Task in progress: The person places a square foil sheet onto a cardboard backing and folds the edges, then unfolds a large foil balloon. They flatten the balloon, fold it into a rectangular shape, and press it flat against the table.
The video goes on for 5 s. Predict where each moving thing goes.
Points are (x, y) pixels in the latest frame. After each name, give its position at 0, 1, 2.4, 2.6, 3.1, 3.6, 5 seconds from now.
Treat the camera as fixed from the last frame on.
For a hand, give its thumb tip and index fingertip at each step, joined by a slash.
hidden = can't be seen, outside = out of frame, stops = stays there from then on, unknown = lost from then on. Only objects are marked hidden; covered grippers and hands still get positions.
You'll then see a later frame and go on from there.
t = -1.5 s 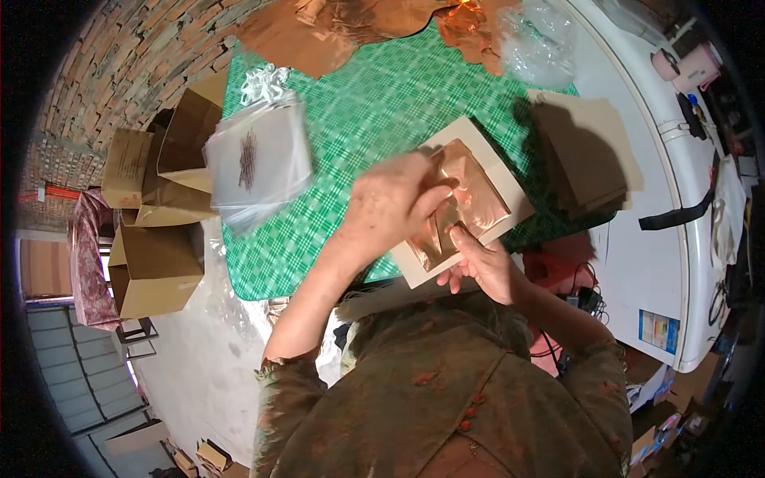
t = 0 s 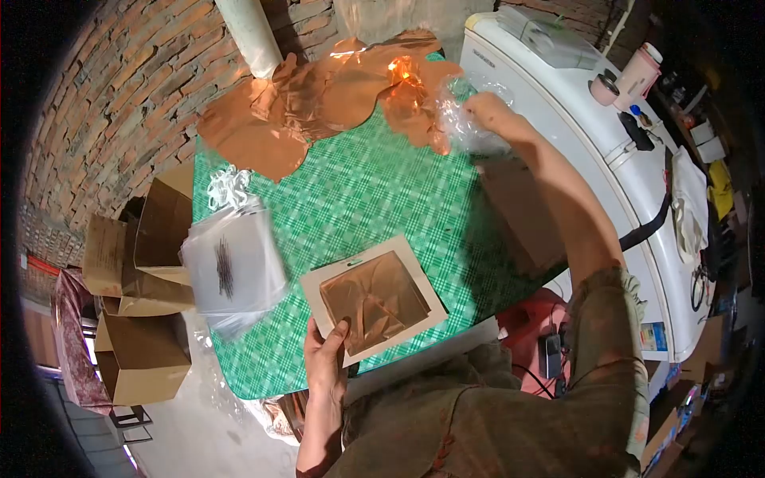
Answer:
cardboard card with folded copper foil in a clear sleeve: (374, 300) (372, 302) (397, 370) (398, 373) (400, 367) (405, 371) (390, 347)
left hand: (343, 325)/(330, 306) (351, 327)/(333, 302) (351, 391)/(354, 377) (362, 395)/(364, 379) (377, 412)/(367, 380) (380, 421)/(385, 408) (378, 405)/(372, 381)
right hand: (467, 116)/(468, 115) (446, 318)/(437, 306) (451, 359)/(456, 361) (450, 361)/(459, 364) (451, 359)/(453, 353) (462, 383)/(445, 356) (449, 366)/(440, 362)

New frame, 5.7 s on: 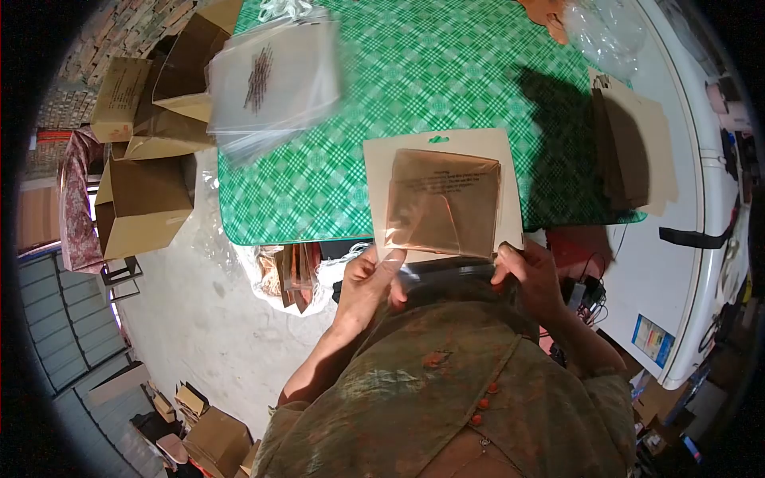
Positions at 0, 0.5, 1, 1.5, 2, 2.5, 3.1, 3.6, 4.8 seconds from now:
cardboard card with folded copper foil in a clear sleeve: (443, 198) (439, 183) (442, 177) (441, 177) (439, 174) (442, 161) (439, 149) (460, 114) (463, 116)
left hand: (400, 253)/(406, 253) (403, 247)/(402, 262) (401, 243)/(400, 265) (407, 245)/(403, 268) (403, 240)/(409, 262) (399, 228)/(369, 192) (471, 169)/(477, 122) (488, 127)/(496, 87) unknown
right hand: (504, 249)/(496, 260) (496, 254)/(527, 220) (490, 232)/(492, 202) (494, 230)/(482, 210) (488, 227)/(479, 209) (489, 214)/(477, 194) (494, 219)/(485, 195) (541, 187)/(536, 166) (539, 183)/(542, 181)

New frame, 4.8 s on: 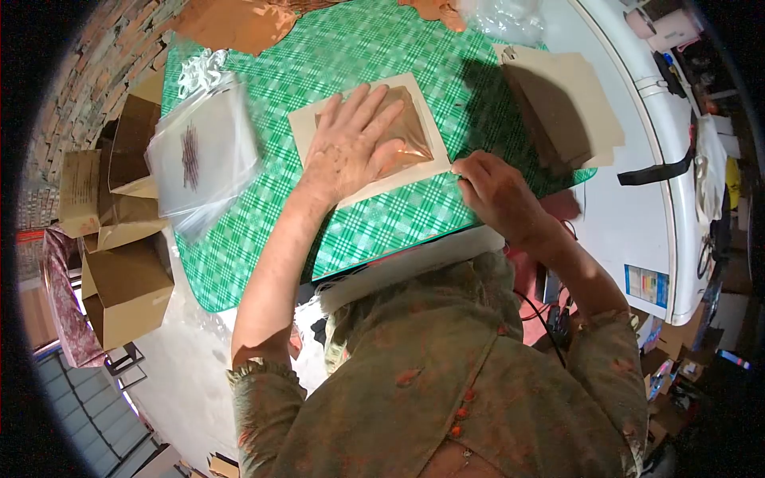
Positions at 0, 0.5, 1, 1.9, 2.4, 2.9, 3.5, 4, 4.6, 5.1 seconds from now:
cardboard card with folded copper foil in a clear sleeve: (371, 140) (371, 140) (371, 139) (369, 164) (370, 167) (377, 203) (370, 194) (369, 188) (354, 194) (331, 228)
thin clear adhesive liner strip: (452, 171) (451, 169) (358, 330) hidden hidden hidden hidden hidden hidden hidden
right hand: (464, 179)/(464, 176) (460, 198)/(463, 178) (441, 378)/(439, 375) (466, 247)/(451, 190) (448, 223)/(427, 189) (461, 254)/(457, 238) (458, 221)/(460, 217) (448, 213)/(453, 206) (441, 204)/(434, 177) (411, 213)/(396, 186)

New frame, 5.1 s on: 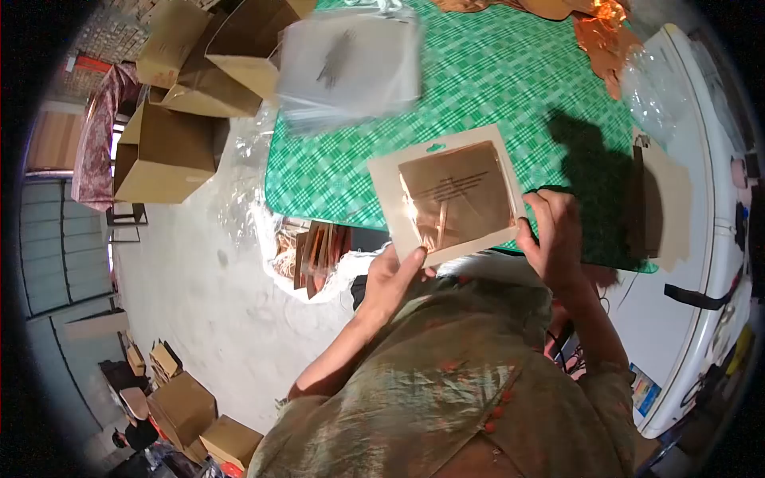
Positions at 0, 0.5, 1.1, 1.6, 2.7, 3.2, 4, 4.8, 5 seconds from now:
cardboard card with folded copper foil in a clear sleeve: (449, 197) (289, 247) (308, 245) hidden hidden hidden hidden hidden hidden
left hand: (420, 254)/(427, 248) (278, 281)/(277, 277) (314, 264)/(295, 247) unknown
right hand: (525, 224)/(531, 194) (530, 215)/(532, 201) (535, 213)/(533, 205) (586, 308)/(579, 287) (554, 29)/(547, 12) (562, 27)/(560, 19) outside outside outside

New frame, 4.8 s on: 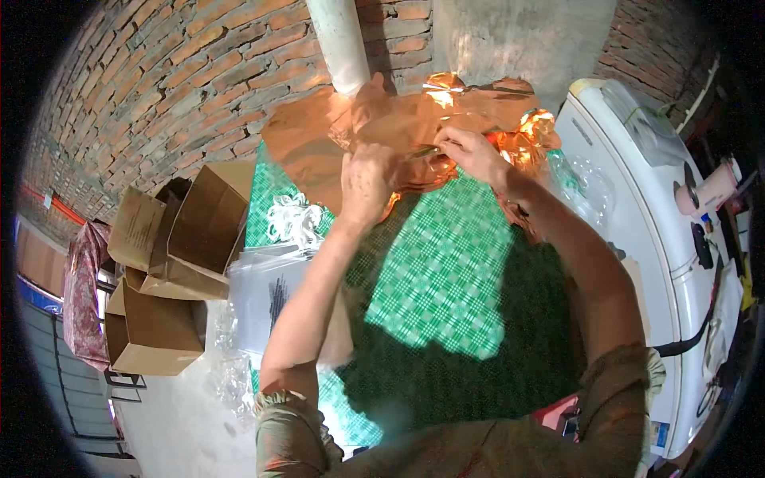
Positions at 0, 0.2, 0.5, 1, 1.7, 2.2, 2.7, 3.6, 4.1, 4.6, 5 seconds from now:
copper foil balloon with a triangular hole: (415, 158) (409, 202) (424, 305) (423, 332) (433, 330) stops
left hand: (397, 167)/(394, 158) (406, 235)/(399, 229) (418, 395)/(420, 392) (443, 429)/(433, 411) (447, 376)/(438, 332) (365, 253)/(356, 218) (362, 209)/(356, 197) (348, 189)/(351, 194) (334, 182)/(344, 191) (338, 185)/(345, 192) (341, 186)/(343, 192)
right hand: (440, 147)/(435, 144) (451, 185)/(440, 182) (464, 292)/(460, 272) (460, 332)/(458, 299) (467, 311)/(464, 280) (398, 211)/(381, 204) (380, 189)/(378, 187) (370, 182)/(369, 174) (365, 174)/(368, 172) (364, 172)/(367, 168) (360, 166)/(367, 161)

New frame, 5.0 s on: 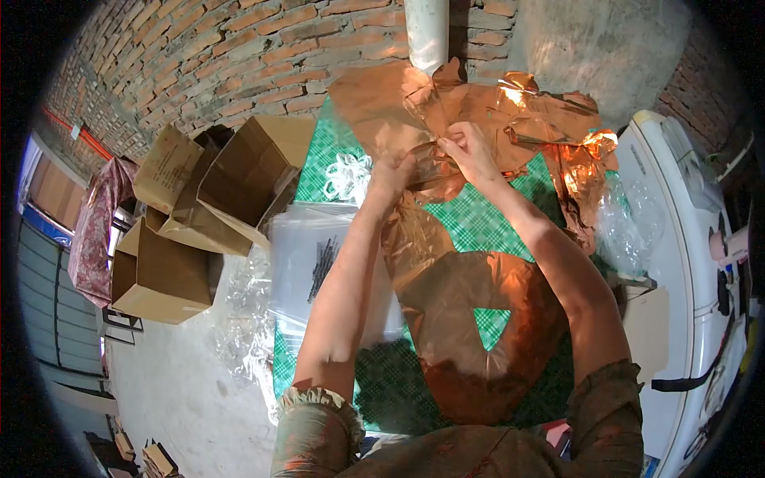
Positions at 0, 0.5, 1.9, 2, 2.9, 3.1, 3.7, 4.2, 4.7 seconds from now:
large copper foil balloon: (394, 123) (394, 127) (396, 94) (400, 87) (495, 385) (490, 381) (486, 393) (484, 377) (482, 377)
left hand: (414, 157)/(414, 164) (410, 156)/(411, 164) (380, 27)/(384, 20) outside (462, 431)/(472, 426) stops
right hand: (441, 141)/(447, 138) (443, 160)/(450, 157) (426, 142)/(430, 146) (434, 131)/(428, 138) (552, 252)/(533, 245) (562, 245)/(544, 238) (555, 302)/(564, 269) (516, 303)/(532, 277) (403, 298)/(403, 257)

